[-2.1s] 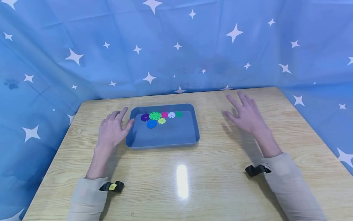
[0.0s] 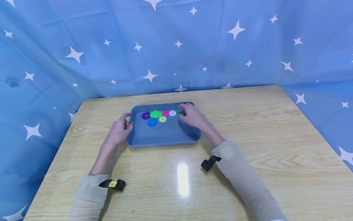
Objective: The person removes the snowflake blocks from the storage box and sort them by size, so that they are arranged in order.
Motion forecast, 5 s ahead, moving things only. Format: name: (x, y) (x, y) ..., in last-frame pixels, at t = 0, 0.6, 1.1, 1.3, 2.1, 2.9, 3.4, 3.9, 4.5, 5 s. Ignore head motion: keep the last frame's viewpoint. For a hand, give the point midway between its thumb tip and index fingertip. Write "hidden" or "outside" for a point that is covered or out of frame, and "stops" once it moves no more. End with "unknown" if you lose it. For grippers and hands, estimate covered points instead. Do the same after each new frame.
small dark green snowflake block: (180, 112) (180, 113) (177, 116) (176, 115) (186, 106) (202, 106) (204, 113) (204, 117) stops
right hand: (182, 112) (181, 112) (181, 116) (180, 115) (191, 106) (209, 106) (212, 113) (211, 116) (209, 110) (201, 106)

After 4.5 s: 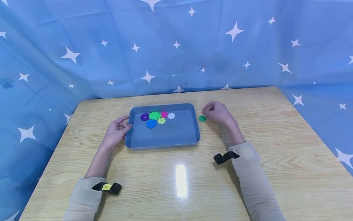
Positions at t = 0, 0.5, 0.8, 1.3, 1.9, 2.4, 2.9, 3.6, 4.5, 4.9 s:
small white snowflake block: (171, 116) (171, 116) (171, 116) (171, 116) (171, 116) (173, 122) (174, 120) (180, 116) (201, 109) (210, 114)
right hand: (208, 111) (199, 107) (194, 107) (181, 112) (174, 117) (176, 121) (177, 119) (183, 114) (206, 107) (215, 113)

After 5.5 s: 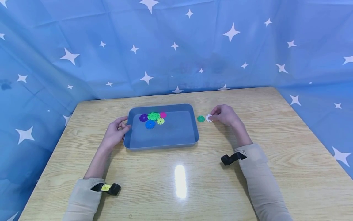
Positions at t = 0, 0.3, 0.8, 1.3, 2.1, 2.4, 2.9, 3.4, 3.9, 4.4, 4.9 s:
yellow snowflake block: (160, 121) (160, 121) (160, 121) (160, 121) (160, 121) (160, 121) (160, 121) (161, 124) (161, 127) (164, 122) (174, 115)
right hand: (215, 117) (214, 117) (215, 114) (211, 108) (189, 111) (179, 114) (167, 120) (164, 121) (166, 126) (168, 120) (179, 114)

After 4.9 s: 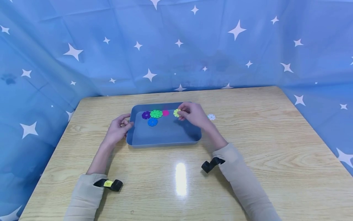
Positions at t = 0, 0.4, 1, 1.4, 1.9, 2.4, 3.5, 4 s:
yellow snowflake block: (177, 113) (186, 110) (202, 110) (213, 112) (219, 115) stops
right hand: (182, 112) (190, 110) (209, 109) (220, 111) (226, 114) (226, 116) (217, 108) (199, 107)

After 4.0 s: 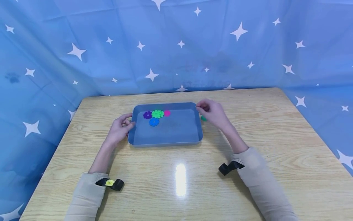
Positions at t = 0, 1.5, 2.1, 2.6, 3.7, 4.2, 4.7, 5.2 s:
pink snowflake block: (167, 114) (167, 114) (169, 116) (180, 111) (219, 111) (229, 116) stops
right hand: (201, 108) (170, 115) (174, 115) (185, 110) (225, 110) (234, 115) (235, 116) (234, 113)

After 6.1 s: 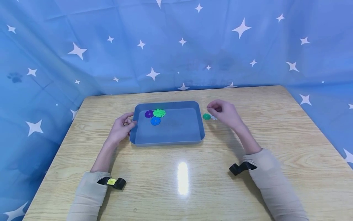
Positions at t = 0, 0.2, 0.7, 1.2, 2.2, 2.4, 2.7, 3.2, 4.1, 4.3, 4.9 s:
large blue snowflake block: (156, 121) (156, 121) (156, 121) (156, 121) (158, 122) (160, 122) (170, 116) (187, 112) (223, 106) (231, 107) (241, 115)
right hand: (213, 109) (205, 109) (182, 113) (162, 118) (161, 121) (164, 119) (175, 115) (192, 111) (229, 103) (236, 105) (248, 113)

